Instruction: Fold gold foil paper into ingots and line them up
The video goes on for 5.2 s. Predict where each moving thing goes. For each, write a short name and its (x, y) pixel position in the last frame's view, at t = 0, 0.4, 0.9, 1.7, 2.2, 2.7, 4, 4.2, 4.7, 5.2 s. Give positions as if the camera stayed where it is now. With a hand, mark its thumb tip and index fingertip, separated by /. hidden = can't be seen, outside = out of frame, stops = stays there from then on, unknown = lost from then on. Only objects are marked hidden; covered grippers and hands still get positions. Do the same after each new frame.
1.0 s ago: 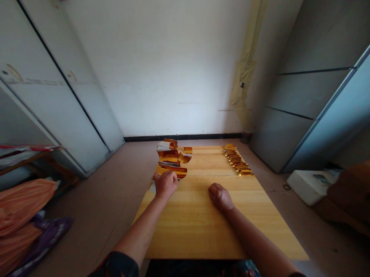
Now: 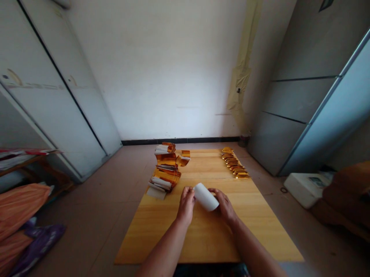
left hand: (194, 190)/(192, 193) (193, 193)/(191, 195) (192, 212)/(197, 201) (199, 202)/(202, 191) (195, 197)/(201, 190) (189, 204)/(200, 200) (197, 195)/(197, 192) (197, 196)/(196, 183) (192, 194)/(196, 181) (192, 190)/(196, 181)
right hand: (216, 190)/(208, 191) (216, 191)/(211, 190) (212, 191)/(207, 183) (207, 189)/(204, 184) (204, 208)/(202, 208) (208, 196)/(206, 200) (208, 188)/(206, 186) (207, 189)/(204, 188) (208, 187)/(205, 186) (208, 185)/(206, 186)

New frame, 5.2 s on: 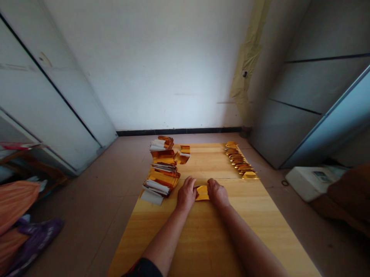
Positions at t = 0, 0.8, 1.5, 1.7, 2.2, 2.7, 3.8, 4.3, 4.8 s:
left hand: (192, 189)/(197, 179) (193, 187)/(196, 179) (197, 191)/(198, 193) (199, 196)/(200, 192) (198, 199)/(201, 190) (196, 201)/(201, 189) (198, 203)/(200, 189) (198, 199)/(200, 190) (196, 198)/(198, 194)
right hand: (210, 184)/(208, 185) (210, 186)/(208, 186) (212, 185)/(210, 188) (215, 186)/(211, 184) (204, 199)/(205, 189) (220, 196)/(214, 185) (212, 201)/(208, 196) (209, 200)/(206, 194) (206, 197)/(204, 198)

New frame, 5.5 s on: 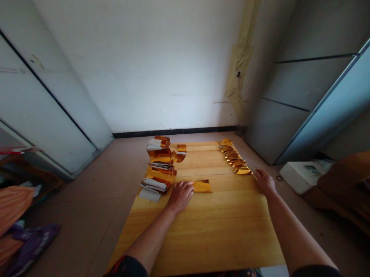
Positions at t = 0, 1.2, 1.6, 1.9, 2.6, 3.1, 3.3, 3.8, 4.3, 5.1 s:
left hand: (192, 192)/(194, 192) (191, 192)/(194, 192) (191, 192)/(194, 191) (191, 193)/(194, 192) (191, 193)/(194, 192) (191, 192)/(194, 192) (192, 192)/(194, 192) (191, 193)/(194, 193) (191, 194)/(194, 193) (189, 185)/(191, 186)
right hand: (255, 172)/(255, 170) (251, 174)/(249, 175) unknown

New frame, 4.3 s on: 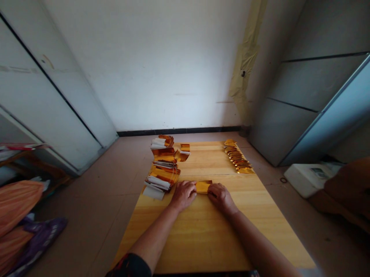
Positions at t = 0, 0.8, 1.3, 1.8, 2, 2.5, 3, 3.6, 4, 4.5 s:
left hand: (194, 193)/(196, 193) (192, 185)/(194, 186) (192, 184)/(194, 185) (194, 185)/(197, 184) (198, 186)/(199, 188) (197, 191)/(200, 191) (198, 192)/(200, 191) (192, 192)/(197, 193) (193, 192)/(197, 193) (193, 188)/(199, 183)
right hand: (209, 193)/(208, 195) (209, 182)/(209, 185) (209, 182)/(209, 183) (209, 182)/(210, 182) (209, 182)/(210, 184) (209, 183)/(209, 184) (207, 186)/(209, 184) (216, 187)/(210, 184) (213, 187)/(210, 180) (213, 188)/(209, 180)

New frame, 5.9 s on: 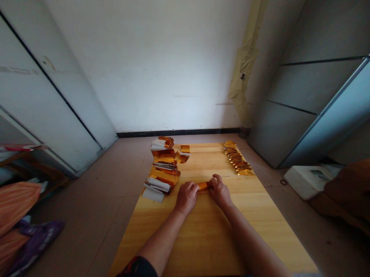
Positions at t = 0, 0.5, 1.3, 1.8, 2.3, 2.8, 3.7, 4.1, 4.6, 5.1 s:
gold foil sheet with white backing: (203, 186) (203, 188) (201, 187) (202, 187) (202, 187) (199, 187) (201, 187) (197, 188) (195, 188) (198, 187)
left hand: (194, 191)/(199, 191) (196, 195)/(197, 197) (194, 190)/(193, 191) (193, 191)/(192, 190) (199, 193)/(199, 197) (195, 198)/(198, 199) (195, 199)/(198, 199) (194, 199)/(198, 199) (189, 200)/(194, 200) (191, 198)/(194, 197)
right hand: (212, 188)/(209, 185) (211, 193)/(210, 194) (210, 188)/(213, 189) (210, 188)/(213, 188) (209, 188)/(207, 190) (203, 191)/(207, 189) (215, 187)/(210, 186) (204, 192)/(200, 193) (197, 195)/(200, 192) (209, 191)/(205, 187)

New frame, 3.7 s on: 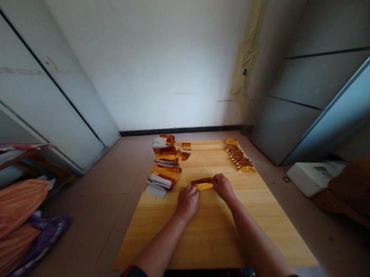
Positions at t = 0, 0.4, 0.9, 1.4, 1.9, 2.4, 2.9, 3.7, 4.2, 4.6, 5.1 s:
gold foil sheet with white backing: (202, 184) (198, 184) (197, 185) (199, 184) (203, 185) (203, 186) (205, 187) (204, 187) (205, 188) (204, 190) (205, 191)
left hand: (196, 195)/(200, 196) (196, 195)/(199, 195) (191, 196)/(196, 196) (192, 194)/(196, 194) (195, 191)/(197, 192) (197, 192)/(197, 194) (196, 193)/(199, 186) (196, 193)/(198, 183) (196, 194)/(198, 189) (194, 196)/(199, 193) (197, 206)/(201, 196)
right hand: (216, 183)/(212, 183) (206, 188)/(202, 189) (199, 191)/(201, 188) (210, 187)/(207, 184) (211, 187)/(209, 190) (214, 190)/(212, 192) (217, 192)/(214, 184) (215, 191)/(210, 184) (218, 190)/(211, 190) stops

